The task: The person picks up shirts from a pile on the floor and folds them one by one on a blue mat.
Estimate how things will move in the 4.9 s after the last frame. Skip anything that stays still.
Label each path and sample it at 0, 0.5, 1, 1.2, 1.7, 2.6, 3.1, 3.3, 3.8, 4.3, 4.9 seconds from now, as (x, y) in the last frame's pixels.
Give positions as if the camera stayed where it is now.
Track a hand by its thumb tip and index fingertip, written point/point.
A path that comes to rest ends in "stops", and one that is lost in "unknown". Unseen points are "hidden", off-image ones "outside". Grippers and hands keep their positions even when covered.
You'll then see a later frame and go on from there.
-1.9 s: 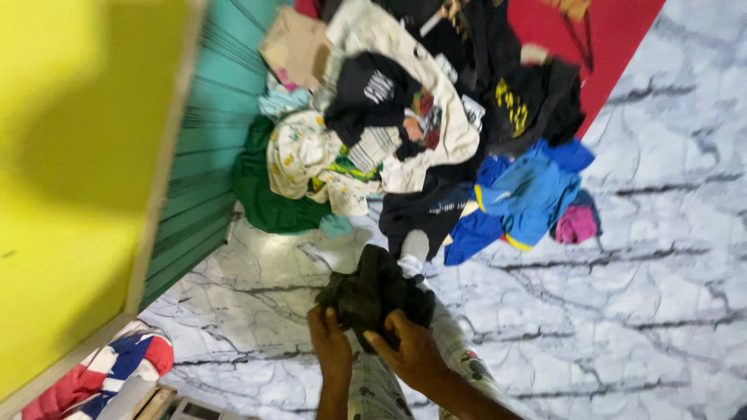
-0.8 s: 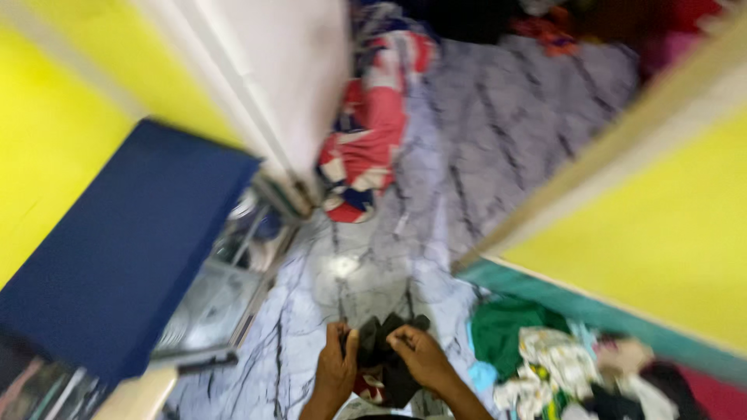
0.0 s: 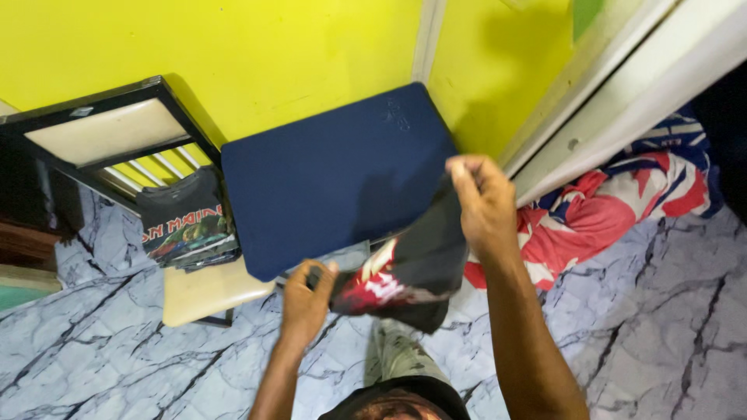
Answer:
dark grey Hatebreed T-shirt: (406, 268) (346, 118) (340, 169) (338, 175) (317, 149) (284, 123) outside (291, 69) (336, 152) (338, 155) (341, 162)
left hand: (335, 265)/(331, 282) (275, 151)/(274, 165) (303, 199)/(291, 197) (307, 195)/(287, 187) (274, 157)/(273, 164) (128, 84)/(133, 91) (28, 49)/(33, 50) (119, 175)/(126, 179) (250, 258)/(249, 253) (258, 246)/(241, 253) (260, 262)/(253, 269)
right hand: (457, 169)/(452, 167) (419, 108)/(417, 106) (368, 179)/(377, 165) (357, 189)/(366, 177) (297, 167)/(306, 164) (412, 89)/(404, 86) outside (440, 69)/(427, 57) (434, 169)/(434, 164) (450, 156)/(463, 155) (443, 170)/(464, 171)

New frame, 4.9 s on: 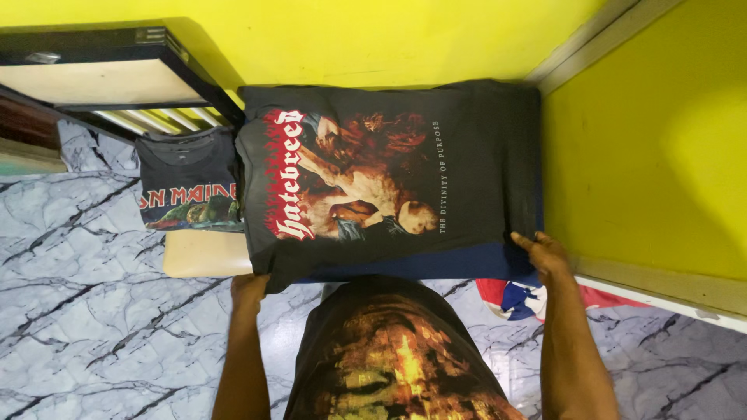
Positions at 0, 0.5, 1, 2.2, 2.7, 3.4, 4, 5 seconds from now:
dark grey Hatebreed T-shirt: (391, 175) (391, 147) (395, 179) (399, 180) (399, 175) (397, 167) (397, 145) (397, 164)
left hand: (269, 270)/(259, 272) (164, 176)/(175, 181) (251, 259)/(249, 269) (262, 292)/(266, 303) (261, 305)/(263, 295) (247, 250)/(243, 239) (255, 202)/(249, 205) (243, 244)/(241, 254)
right hand: (514, 235)/(537, 234) (617, 104)/(617, 119) (551, 212)/(564, 227) (555, 254)/(563, 259) (556, 247)/(560, 243) (559, 219)/(556, 211) (533, 178)/(541, 185) (545, 213)/(552, 217)

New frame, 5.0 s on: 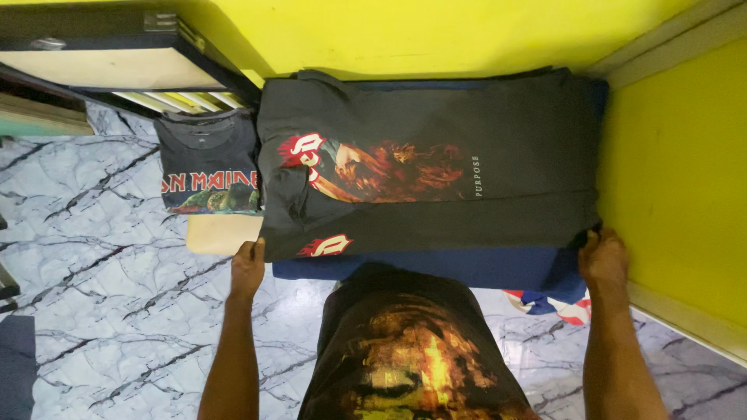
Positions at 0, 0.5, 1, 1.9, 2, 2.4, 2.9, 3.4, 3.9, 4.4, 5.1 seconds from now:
dark grey Hatebreed T-shirt: (430, 166) (425, 164) (426, 169) (420, 166) (431, 162) (416, 172) (401, 172) (410, 167) (411, 165) (412, 167) (403, 164)
left hand: (262, 241)/(260, 249) (277, 224)/(253, 194) (296, 180)/(291, 168) (257, 221)/(241, 217) (251, 239)/(255, 249) (253, 238)/(259, 236) (245, 238)/(233, 235) (283, 182)/(261, 165) (281, 171)/(277, 174) (280, 162)/(275, 164) (253, 236)/(261, 231)
right hand: (590, 232)/(598, 237) (529, 217)/(535, 189) (562, 203)/(566, 193) (463, 212)/(472, 196) (414, 222)/(423, 202) (332, 207)/(339, 186) (309, 203)/(324, 177) (327, 173)/(332, 161) (327, 175)/(333, 175) (334, 177)/(336, 172) (332, 225)/(327, 213)

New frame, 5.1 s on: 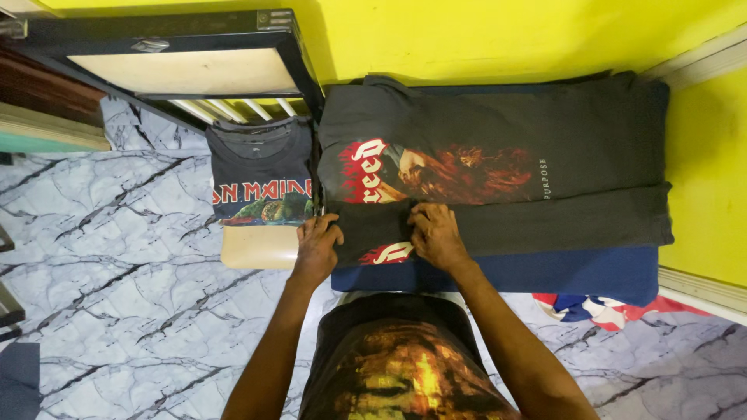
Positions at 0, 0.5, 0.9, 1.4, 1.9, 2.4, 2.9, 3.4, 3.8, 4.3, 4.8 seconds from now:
dark grey Hatebreed T-shirt: (493, 167) (501, 170) (483, 166) (492, 175) (497, 171) (500, 171) (505, 168) (515, 167) (521, 167) (519, 192) (509, 201)
left hand: (328, 246)/(339, 239) (358, 207)/(357, 195) (416, 195)/(370, 153) (419, 195)/(370, 152) (421, 194)/(370, 151) (399, 142)/(359, 123) (376, 86)/(366, 73) (390, 86)/(385, 74) (378, 122)/(377, 105) (390, 220)/(404, 207) (394, 247)/(397, 222)
right hand: (414, 232)/(410, 219) (497, 190)/(502, 173) (622, 108)/(640, 98) (630, 84)/(643, 84) (654, 71)/(658, 65) (652, 88)/(655, 72) (651, 85)/(649, 78) (653, 94)/(652, 80) (679, 82)/(681, 79) (667, 191)/(664, 182) (667, 214)/(669, 205)

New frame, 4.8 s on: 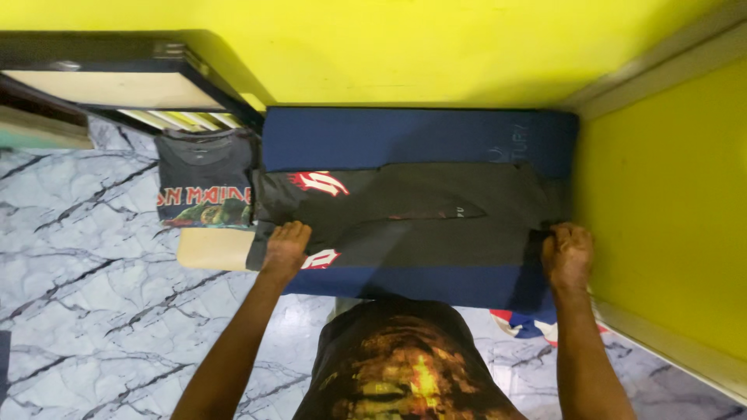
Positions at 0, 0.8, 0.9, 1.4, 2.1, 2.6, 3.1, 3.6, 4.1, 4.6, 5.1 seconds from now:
left hand: (306, 253)/(308, 230) (233, 167)/(239, 176) (239, 168)/(236, 175) (324, 233)/(304, 209) (329, 237)/(307, 211) (313, 244)/(308, 223) (305, 245)/(300, 240) (304, 242)/(300, 239) (324, 201)/(315, 174) (323, 228)/(304, 200) (266, 251)/(243, 240)
right hand: (552, 235)/(553, 227) (453, 241)/(459, 221) (457, 239)/(465, 224) (544, 199)/(560, 196) (550, 153)/(552, 165) (533, 221)/(540, 205) (579, 174)/(583, 165) (555, 212)/(565, 205) (532, 176)/(533, 160) (489, 200)/(501, 175) (393, 241)/(395, 219)

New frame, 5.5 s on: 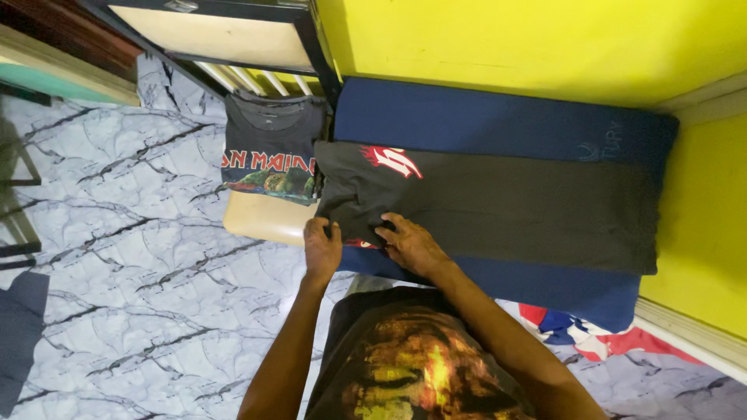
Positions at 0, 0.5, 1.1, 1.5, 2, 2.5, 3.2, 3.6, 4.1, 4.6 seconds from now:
left hand: (335, 225)/(328, 222) (340, 243)/(341, 235) (336, 244)/(338, 229) (332, 192)/(327, 196) (330, 191)/(328, 195) (334, 171)/(331, 181) (331, 169)/(327, 176) (331, 231)/(310, 221) (333, 247)/(322, 231) (337, 246)/(338, 235)
right hand: (388, 249)/(379, 229) (402, 241)/(401, 234) (371, 260)/(378, 232) (340, 274)/(353, 264) (333, 265)/(343, 250) (328, 249)/(341, 244) (323, 264)/(328, 259) (383, 242)/(404, 240) (393, 244)/(401, 227) (397, 242)/(399, 227)

